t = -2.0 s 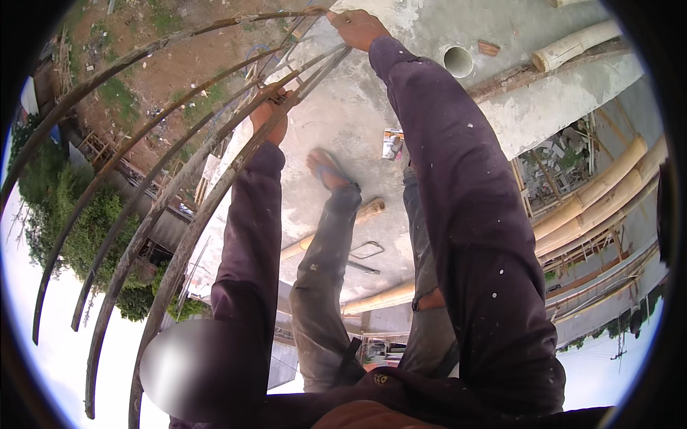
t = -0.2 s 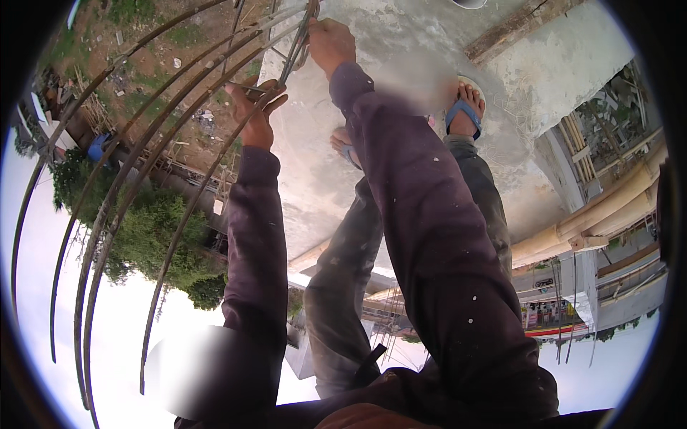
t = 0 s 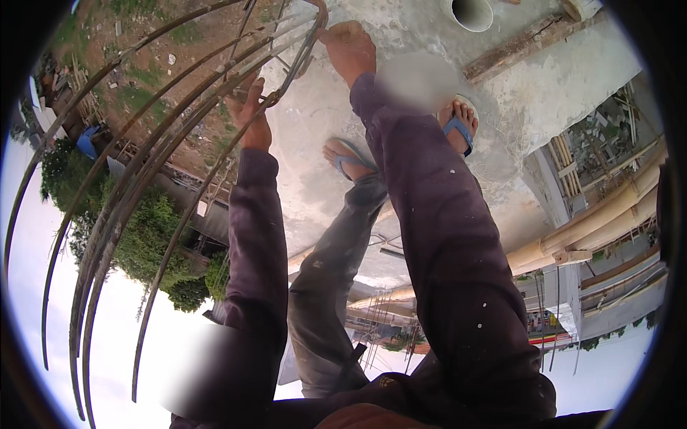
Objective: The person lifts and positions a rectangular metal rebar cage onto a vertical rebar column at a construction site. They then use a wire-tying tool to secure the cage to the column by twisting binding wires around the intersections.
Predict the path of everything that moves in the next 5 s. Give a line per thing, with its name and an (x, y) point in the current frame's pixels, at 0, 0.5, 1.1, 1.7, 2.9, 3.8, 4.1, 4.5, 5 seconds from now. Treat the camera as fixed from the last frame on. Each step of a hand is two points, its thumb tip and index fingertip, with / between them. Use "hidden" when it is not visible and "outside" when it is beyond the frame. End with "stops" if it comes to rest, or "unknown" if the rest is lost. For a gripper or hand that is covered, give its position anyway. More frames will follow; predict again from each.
rectangular rebar stirrup: (274, 48) (275, 37) (285, 27) (283, 26) (284, 24) (285, 26) (288, 27) stops
rectangular rebar stirrup: (277, 53) (279, 40) (290, 30) (289, 29) (290, 28) (290, 29) (293, 29) stops
rectangular rebar stirrup: (279, 55) (281, 42) (293, 31) (292, 29) (294, 28) (293, 30) stops
left hand: (259, 80)/(252, 70) (249, 76)/(235, 69) (272, 51)/(265, 48) (289, 84)/(306, 68) (295, 62)/(302, 62) (324, 58)/(332, 58) (327, 15)/(335, 6) (335, 8)/(340, 3) (338, 8)/(344, 5)
right hand: (325, 26)/(334, 28) outside outside outside outside outside outside outside outside

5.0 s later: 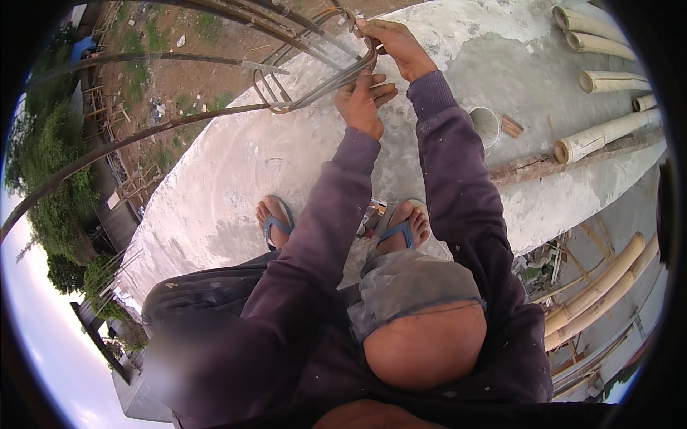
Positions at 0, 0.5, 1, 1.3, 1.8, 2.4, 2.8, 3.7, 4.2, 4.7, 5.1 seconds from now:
rectangular rebar stirrup: (313, 62) (314, 61) (314, 61) (316, 60) (323, 60) (321, 48) (273, 4) (135, 149) (115, 192) (144, 122) (157, 111)
left hand: (366, 71)/(371, 72) (368, 73)/(375, 74) (367, 74)/(374, 78) (345, 98)/(350, 102) (275, 88)/(278, 100) (252, 70)/(270, 86) (175, 61)/(204, 73) unknown
right hand: (359, 25)/(355, 32) (371, 31)/(358, 44) (372, 40)/(366, 51) (369, 37)/(371, 45) (364, 33)/(380, 42) outside/(377, 24) outside unknown

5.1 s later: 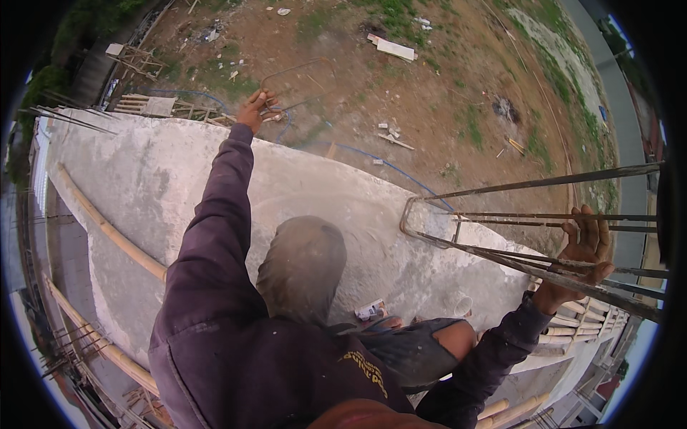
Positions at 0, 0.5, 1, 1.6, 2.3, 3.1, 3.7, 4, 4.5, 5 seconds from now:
rectangular rebar stirrup: (298, 86) (299, 89) (353, 165) (336, 195) (342, 200) stops
rectangular rebar stirrup: (430, 223) (430, 223) (430, 223) (430, 223) (429, 219) (426, 217) (423, 212) (420, 211) (433, 218) (464, 219)
rectangular rebar stirrup: (429, 224) (429, 224) (429, 224) (429, 224) (427, 220) (424, 218) (422, 214) (418, 213) (431, 219) (461, 223)
left hand: (262, 93)/(267, 89) (263, 94)/(268, 90) (311, 149)/(320, 147) (302, 181)/(293, 177) (398, 204)/(391, 207) (399, 198)/(396, 199) (393, 195)/(383, 194) (392, 192)/(382, 190) (407, 201)/(401, 201) (432, 191)/(420, 201)
right hand: (610, 269)/(600, 215) (612, 270)/(601, 211) (610, 265)/(600, 206) (566, 275)/(552, 257) (450, 236)/(451, 232) (449, 225)/(452, 220) (447, 220)/(447, 216) (449, 221)/(447, 218) (462, 218)/(450, 224) (498, 219)/(482, 226)

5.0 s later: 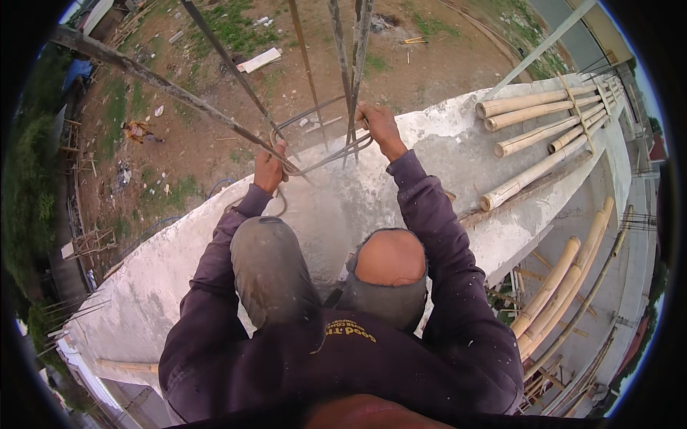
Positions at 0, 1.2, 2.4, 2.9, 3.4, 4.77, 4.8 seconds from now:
rectangular rebar stirrup: (321, 134) hidden (201, 218) (208, 219) (182, 224) (240, 211) (241, 211)
rectangular rebar stirrup: (323, 139) hidden (250, 206) (242, 205) (246, 200) (175, 199) (175, 198)
left hand: (281, 142)/(284, 157) (62, 114)/(75, 102) (183, 225)/(193, 223) (189, 234)/(199, 230) (169, 248)/(176, 242) (236, 234)/(229, 233) (237, 237)/(231, 236)
right hand: (361, 104)/(359, 122) (138, 92)/(156, 96) (286, 192)/(287, 200) (276, 195)/(278, 204) (281, 190)/(283, 199) (196, 222)/(202, 222) (195, 222)/(202, 222)

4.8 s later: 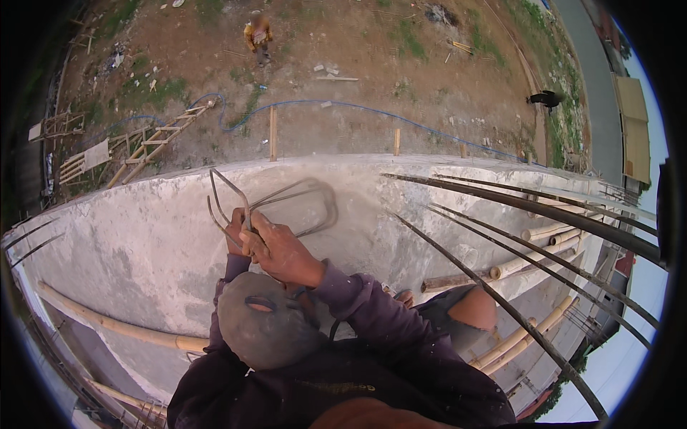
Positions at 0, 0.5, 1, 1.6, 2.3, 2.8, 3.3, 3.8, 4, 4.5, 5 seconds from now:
rectangular rebar stirrup: (298, 211) (298, 211) (292, 246) outside outside outside outside outside (282, 427) outside hidden
rectangular rebar stirrup: (282, 202) (290, 229) (285, 242) (228, 421) outside outside outside outside outside outside hidden
rectangular rebar stirrup: hidden hidden (218, 392) (218, 392) (218, 392) (218, 392) (218, 392) (243, 386) (235, 401) outside hidden
left hand: (259, 222)/(249, 216) (260, 243)/(260, 241) (272, 263)/(274, 266) (205, 422)/outside outside outside outside outside outside outside unknown
right hand: (244, 234)/(250, 232) (332, 116)/(331, 114) (310, 262)/(306, 254) (391, 402)/(392, 392) (431, 409)/(429, 399) (454, 380)/(454, 372) (299, 388)/(301, 379) (248, 361)/(241, 350) (248, 377)/(246, 371) outside outside

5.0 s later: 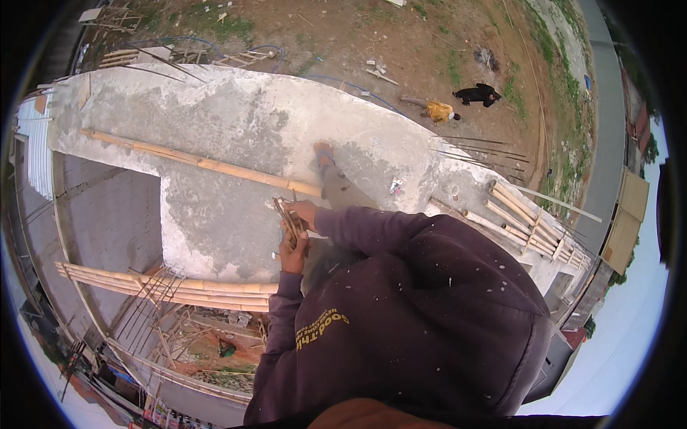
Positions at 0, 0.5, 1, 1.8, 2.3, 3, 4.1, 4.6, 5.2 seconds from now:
rectangular rebar stirrup: (287, 220) (206, 151) (92, 200) (40, 143) hidden hidden (29, 170) (32, 163) hidden
rectangular rebar stirrup: (284, 220) (207, 147) (92, 200) (40, 143) hidden hidden hidden hidden hidden
rectangular rebar stirrup: (291, 219) (202, 161) (88, 202) (36, 143) hidden hidden hidden hidden hidden
left hand: (304, 234)/(305, 232) (174, 193)/(199, 174) (79, 204)/(89, 186) (35, 152)/(37, 143) unknown
right hand: (284, 205)/(284, 214) (192, 177)/(206, 183) (96, 208)/(109, 207) (41, 146)/(48, 144) unknown

